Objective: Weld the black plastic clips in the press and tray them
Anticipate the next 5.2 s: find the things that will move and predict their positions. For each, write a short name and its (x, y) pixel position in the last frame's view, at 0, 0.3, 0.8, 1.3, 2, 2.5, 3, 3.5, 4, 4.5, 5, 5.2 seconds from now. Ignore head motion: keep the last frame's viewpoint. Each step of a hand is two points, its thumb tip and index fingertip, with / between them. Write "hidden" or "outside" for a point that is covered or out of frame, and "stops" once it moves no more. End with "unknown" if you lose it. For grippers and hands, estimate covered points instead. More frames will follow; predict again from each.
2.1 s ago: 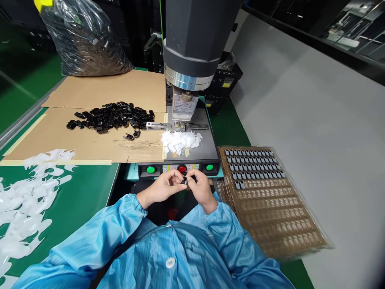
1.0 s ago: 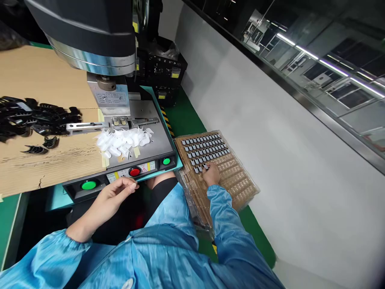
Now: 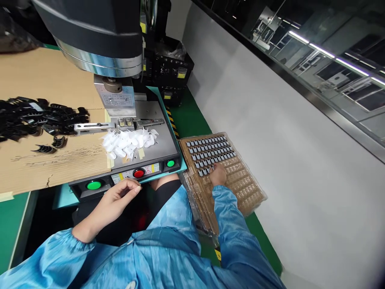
black plastic clip: hidden hidden hidden hidden hidden hidden hidden hidden (56, 130) (70, 134) (71, 145) (77, 142)
left hand: (139, 188)/(139, 190) (132, 178)/(131, 179) (136, 158)/(130, 155) (129, 151)/(129, 153) (87, 148)/(91, 150) (86, 152)/(93, 153) (121, 123)/(126, 124) (101, 133)/(102, 123) (55, 137)/(56, 134) (47, 142)/(51, 137) (45, 147)/(52, 141) (49, 146)/(55, 141)
right hand: (213, 169)/(214, 164) (198, 157)/(199, 153) (155, 142)/(149, 137) (155, 142)/(155, 142) (159, 133)/(157, 133) (133, 124)/(131, 118) (133, 128)/(128, 118) (130, 128)/(127, 121) (57, 134)/(52, 125) (72, 136)/(65, 134) (82, 147)/(76, 146) (88, 142)/(79, 140)

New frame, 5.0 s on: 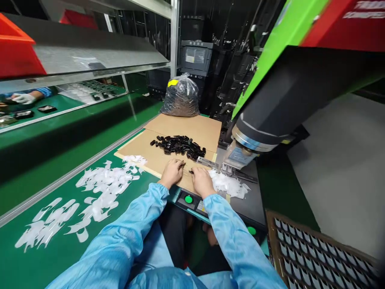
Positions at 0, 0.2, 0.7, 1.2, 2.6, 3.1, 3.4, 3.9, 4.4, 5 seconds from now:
black plastic clip: (191, 171) (196, 172) (231, 172) (232, 172) hidden (235, 174) (234, 173) (241, 189) (225, 211) (224, 214)
black plastic clip: (182, 164) (185, 165) (225, 169) (227, 169) hidden (226, 171) (226, 169) (226, 179) (218, 207) (218, 212)
left hand: (182, 166)/(185, 165) (185, 167)/(187, 166) (226, 171)/(227, 170) (218, 176)/(218, 165) (200, 186)/(202, 174) (222, 170)/(220, 162) (228, 173)/(226, 167) (226, 184)/(224, 177) (217, 214)/(216, 204) (218, 219)/(217, 209)
right hand: (195, 175)/(191, 173) (200, 174)/(197, 171) (233, 174)/(232, 171) (242, 187)/(241, 177) (254, 203)/(257, 194) (229, 174)/(236, 167) (230, 171)/(235, 165) (237, 190)/(237, 184) (222, 215)/(223, 205) (221, 218)/(224, 209)

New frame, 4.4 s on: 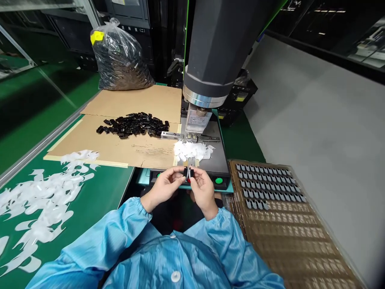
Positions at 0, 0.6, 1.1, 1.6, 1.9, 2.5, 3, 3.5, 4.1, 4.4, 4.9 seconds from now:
black plastic clip: (192, 173) (192, 175) (197, 177) (194, 176) (193, 177) (213, 195) (280, 212) (276, 208) stops
black plastic clip: (185, 172) (185, 176) (184, 177) (184, 176) (184, 177) (216, 199) (283, 213) (281, 209) (282, 210) (283, 209) (283, 206)
left hand: (186, 178)/(185, 169) (187, 182)/(186, 173) (182, 177)/(185, 171) (181, 176)/(186, 170) (182, 176)/(186, 171) (191, 195)/(190, 190) (191, 193)/(189, 190) (192, 193)/(190, 190) (192, 195)/(190, 192) (192, 193)/(191, 192) (192, 164)/(191, 160)
right hand: (190, 176)/(191, 168) (190, 180)/(192, 171) (198, 176)/(196, 169) (195, 177)/(194, 169) (195, 178)/(194, 170) (205, 197)/(205, 188) (275, 212)/(279, 209) (277, 212)/(280, 209) (280, 213)/(282, 207) (278, 209)/(279, 206) (224, 162)/(220, 156)

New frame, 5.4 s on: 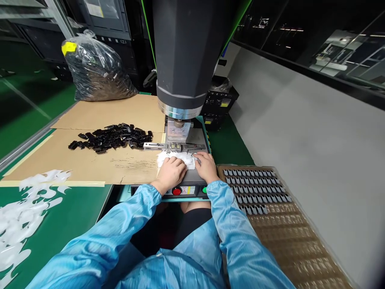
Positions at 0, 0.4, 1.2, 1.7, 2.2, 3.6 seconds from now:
left hand: (187, 169)/(185, 169) (175, 166)/(174, 165) (172, 148)/(175, 149) (174, 147)/(174, 145) (168, 149)/(169, 143) (130, 167)/(131, 160)
right hand: (197, 161)/(194, 156) (196, 160)/(194, 157) (190, 148)/(187, 146) (180, 147)/(179, 140) (176, 149)/(176, 139) (142, 157)/(141, 154)

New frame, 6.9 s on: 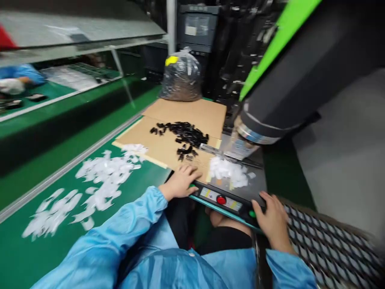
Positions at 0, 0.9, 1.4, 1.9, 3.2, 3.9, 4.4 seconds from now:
black plastic clip: hidden (246, 161) (248, 189) (242, 207) (243, 234) outside outside
black plastic clip: hidden (240, 156) (241, 186) (234, 203) (239, 229) outside outside
left hand: (199, 189)/(204, 175) (238, 160)/(238, 154) (235, 191)/(232, 182) (230, 208)/(227, 199) (230, 225)/(225, 218) (227, 235)/(224, 228) (224, 235)/(221, 231)
right hand: (257, 201)/(262, 192) (239, 160)/(243, 155) (237, 191)/(239, 183) (230, 208)/(234, 199) (224, 227)/(229, 218) outside outside

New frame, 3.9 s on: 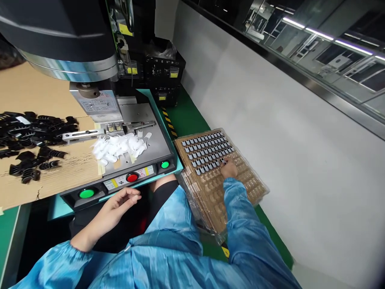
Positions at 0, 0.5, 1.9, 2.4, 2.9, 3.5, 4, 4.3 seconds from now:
black plastic clip: (226, 161) (225, 160) (226, 158) (224, 159) (222, 159) (217, 160) stops
left hand: (138, 198)/(139, 193) (139, 199)/(141, 196) (140, 200)/(142, 198) (141, 200)/(142, 197) (133, 194)/(137, 190) (98, 166)/(109, 157) (103, 160)/(108, 160) (95, 155)/(104, 147)
right hand: (224, 164)/(226, 160) (222, 163)/(224, 160) (224, 161)/(226, 157) (224, 161)/(226, 157) (215, 150)/(216, 146) (141, 152)/(131, 151) (135, 150)/(132, 151) (138, 144)/(135, 144)

